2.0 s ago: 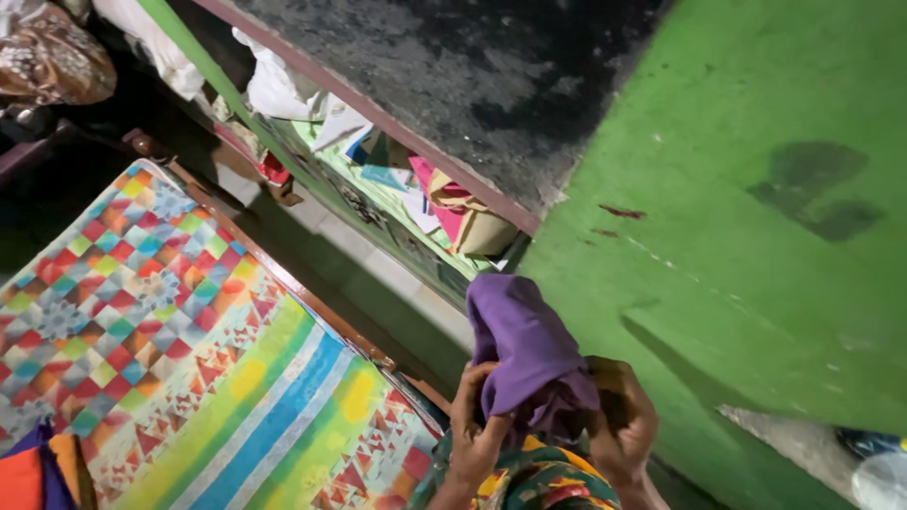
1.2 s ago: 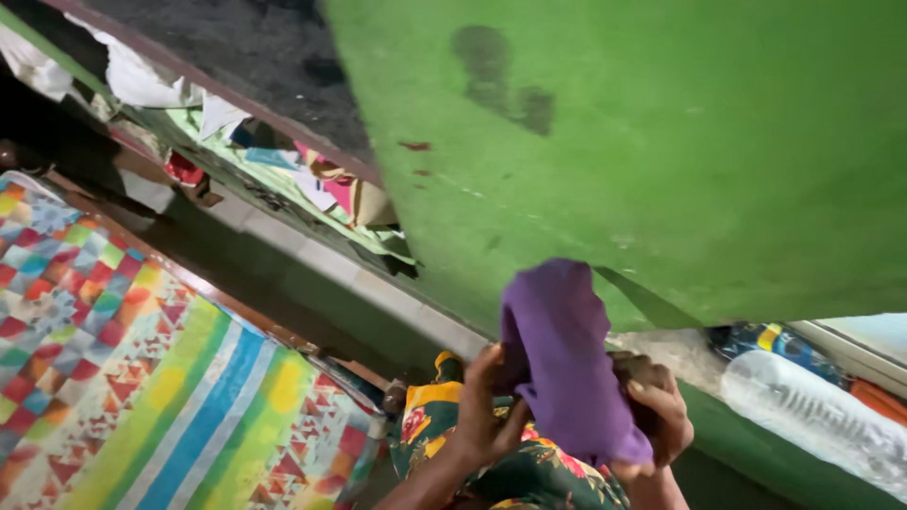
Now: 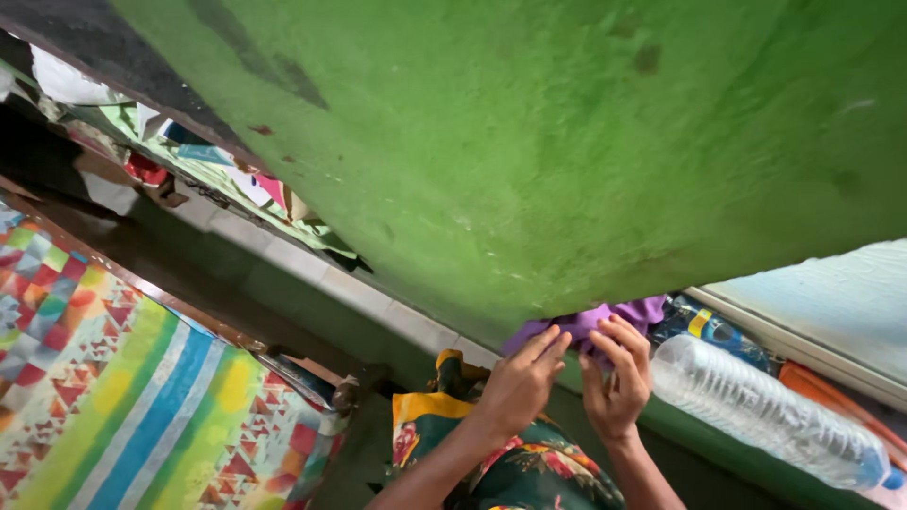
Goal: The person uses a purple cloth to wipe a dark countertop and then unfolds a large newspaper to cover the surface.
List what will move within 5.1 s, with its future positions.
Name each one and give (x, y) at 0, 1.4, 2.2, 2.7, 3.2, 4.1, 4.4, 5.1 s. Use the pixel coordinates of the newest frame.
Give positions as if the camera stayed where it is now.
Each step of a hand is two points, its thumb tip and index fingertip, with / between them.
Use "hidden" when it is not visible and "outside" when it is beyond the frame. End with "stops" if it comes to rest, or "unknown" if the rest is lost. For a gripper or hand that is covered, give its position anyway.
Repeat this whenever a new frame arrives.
purple cloth: (592, 324) (392, 325) hidden hidden hidden hidden hidden hidden
newspaper sheet with colourful photos: (150, 120) (150, 120) (150, 120) (171, 134) (152, 132) (141, 163) (63, 174) outside
left hand: (559, 364)/(564, 334) (222, 263)/(209, 243) (174, 189)/(159, 165) (234, 156)/(229, 145) (147, 199)/(144, 180) (116, 187)/(102, 156) (31, 218)/(17, 191) outside
right hand: (581, 352)/(593, 333) (233, 263)/(217, 235) (204, 211)/(205, 182) (242, 181)/(254, 168) (220, 166)/(248, 156) (215, 168)/(224, 156) (159, 214)/(155, 197) outside

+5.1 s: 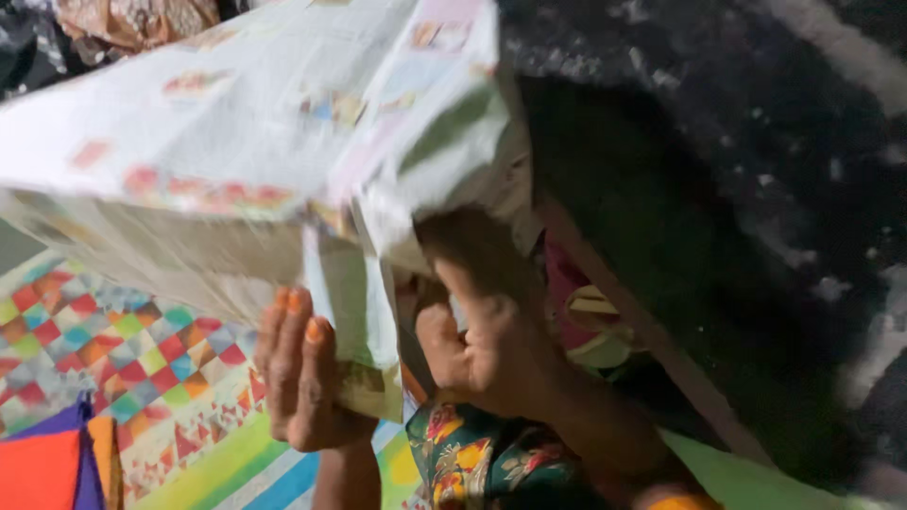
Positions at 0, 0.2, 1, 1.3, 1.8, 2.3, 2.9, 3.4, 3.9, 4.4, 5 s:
newspaper sheet with colourful photos: (298, 156) (274, 88) (551, 15) (543, 16) outside (494, 1) outside (583, 42) (579, 52) (578, 72) (580, 67)
left hand: (361, 334)/(320, 307) (355, 225)/(321, 162) (481, 136)/(511, 82) (441, 130)/(486, 88) (460, 92)/(491, 55) (556, 110)/(580, 60) (503, 93)/(544, 64) (509, 184)/(548, 114) (517, 179)/(546, 105) (451, 123)/(481, 88) (447, 108)/(476, 96)
right hand: (448, 279)/(426, 215) (524, 170)/(504, 65) (594, 90)/(617, 31) (509, 83)/(551, 78) (551, 85)/(580, 5) (613, 108)/(601, 47) (655, 130)/(627, 81) (574, 247)/(598, 186) (570, 245)/(594, 178) (525, 215)/(540, 160) (536, 204)/(540, 174)

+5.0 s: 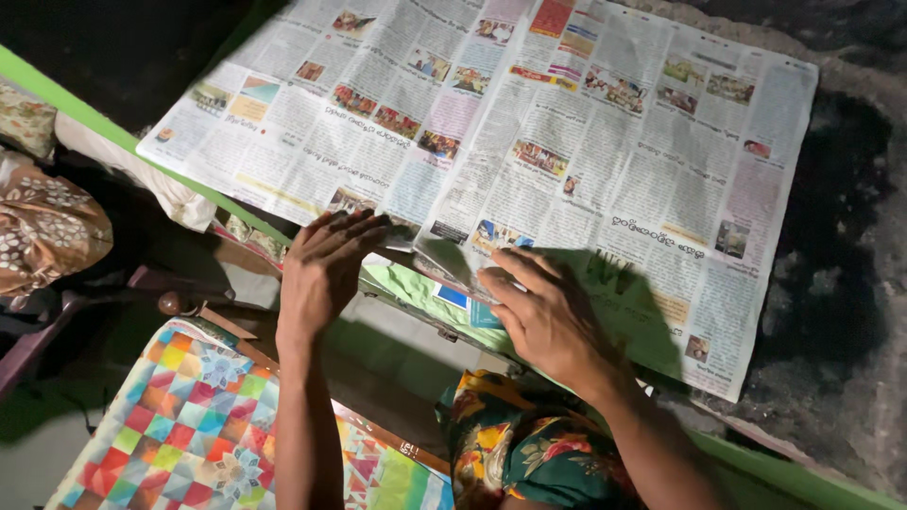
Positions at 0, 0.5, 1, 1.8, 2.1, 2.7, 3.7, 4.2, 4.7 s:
newspaper sheet with colourful photos: (475, 156) (476, 150) (476, 152) (695, 396) stops
left hand: (359, 246)/(385, 224) (378, 228)/(373, 192) (407, 225)/(373, 162) (410, 266)/(394, 240) (428, 315)/(419, 294) (489, 360)/(483, 342) (652, 468)/(642, 445) (660, 472)/(651, 450) outside/(605, 509)
right hand: (495, 307)/(485, 275) (475, 318)/(479, 254) (481, 323)/(496, 245) (488, 388)/(475, 333) (475, 400)/(456, 351) (530, 430)/(506, 381) (672, 487)/(658, 437) (670, 473)/(655, 433) (630, 495)/(627, 453)

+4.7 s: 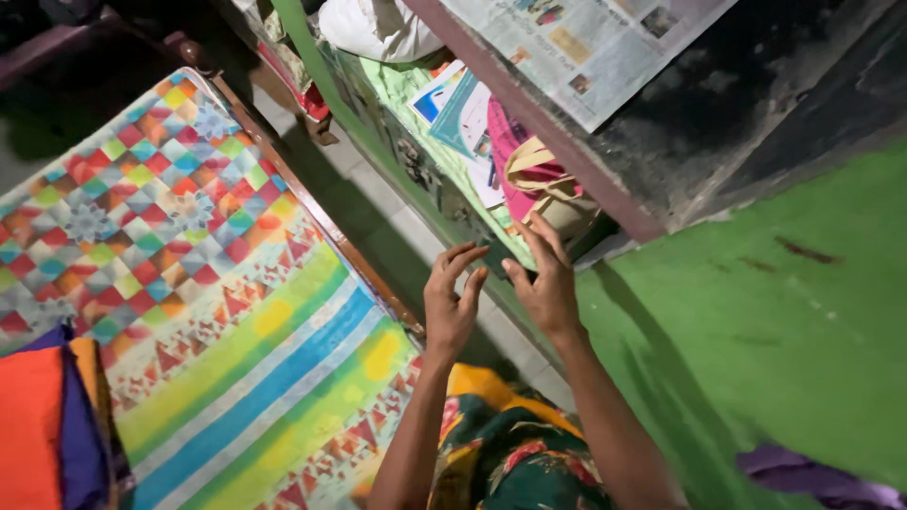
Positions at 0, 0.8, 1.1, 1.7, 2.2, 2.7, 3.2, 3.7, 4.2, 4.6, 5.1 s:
newspaper sheet with purple panels: hidden hidden hidden hidden hidden hidden hidden (579, 243) (513, 246) (504, 277) (456, 264)
left hand: (483, 270)/(482, 248) (424, 260)/(427, 241) (440, 240)/(444, 223) (508, 233)/(515, 217) (596, 247)/(613, 216) (602, 235)/(603, 192) (600, 216)/(610, 211) (560, 225)/(567, 208) (448, 301)/(461, 258) (440, 347)/(433, 296) (361, 313)/(368, 307)
right hand: (507, 260)/(517, 221) (456, 259)/(469, 223) (463, 242)/(475, 208) (538, 236)/(560, 215) (585, 241)/(600, 229) (619, 227)/(624, 215) (647, 209)/(647, 196) (579, 266)/(573, 255) (483, 346)/(487, 358) (456, 378)/(458, 380) (466, 367)/(469, 359)

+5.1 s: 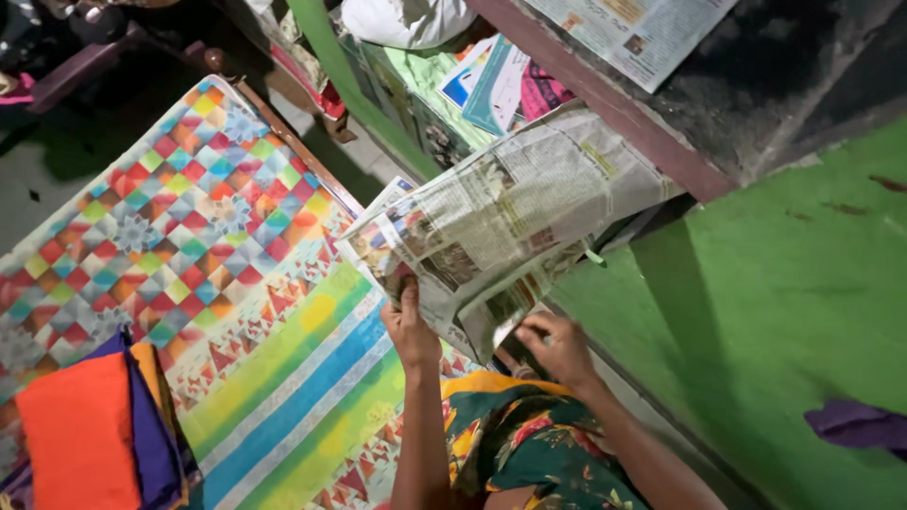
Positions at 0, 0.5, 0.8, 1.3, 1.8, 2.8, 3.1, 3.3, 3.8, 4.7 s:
newspaper sheet with purple panels: (503, 227) (510, 228) (528, 207) (510, 230) (493, 99) outside outside outside outside outside
left hand: (410, 284)/(417, 278) (362, 291)/(372, 280) (355, 312)/(363, 302) (384, 340)/(391, 336) (411, 341)/(425, 332) (525, 45)/(461, 13) (589, 80)/(593, 38) (588, 70)/(578, 18) (605, 120)/(641, 81) (616, 152)/(634, 134)
right hand: (522, 332)/(524, 324) (505, 353)/(501, 296) (506, 356)/(486, 346) (500, 299)/(486, 285) (454, 172)/(451, 162) (706, 70)/(708, 73) (665, 103)/(685, 87) (691, 103)/(690, 81) (631, 134)/(645, 105) (643, 96)/(701, 53)

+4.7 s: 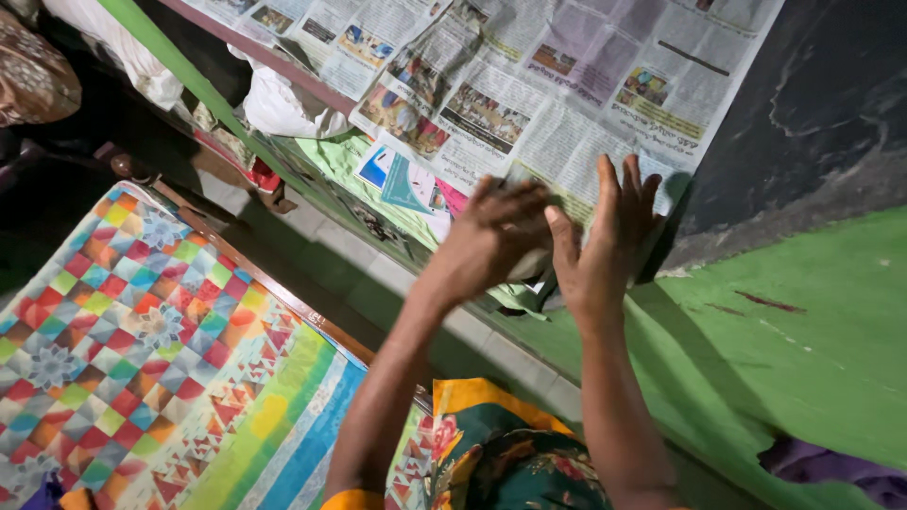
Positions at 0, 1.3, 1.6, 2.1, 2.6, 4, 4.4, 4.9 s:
left hand: (535, 252)/(550, 231) (460, 215)/(456, 159) (422, 178)/(446, 151) (460, 166)/(461, 141) (514, 193)/(527, 150) (515, 206)/(531, 174) (464, 129)/(450, 79) (512, 128)/(523, 94)
right hand: (548, 206)/(598, 159) (520, 238)/(536, 182) (547, 235)/(546, 198) (527, 216)/(538, 172) (522, 249)/(532, 188) (540, 154)/(579, 118) (495, 166)/(520, 120) (506, 171)/(526, 131)

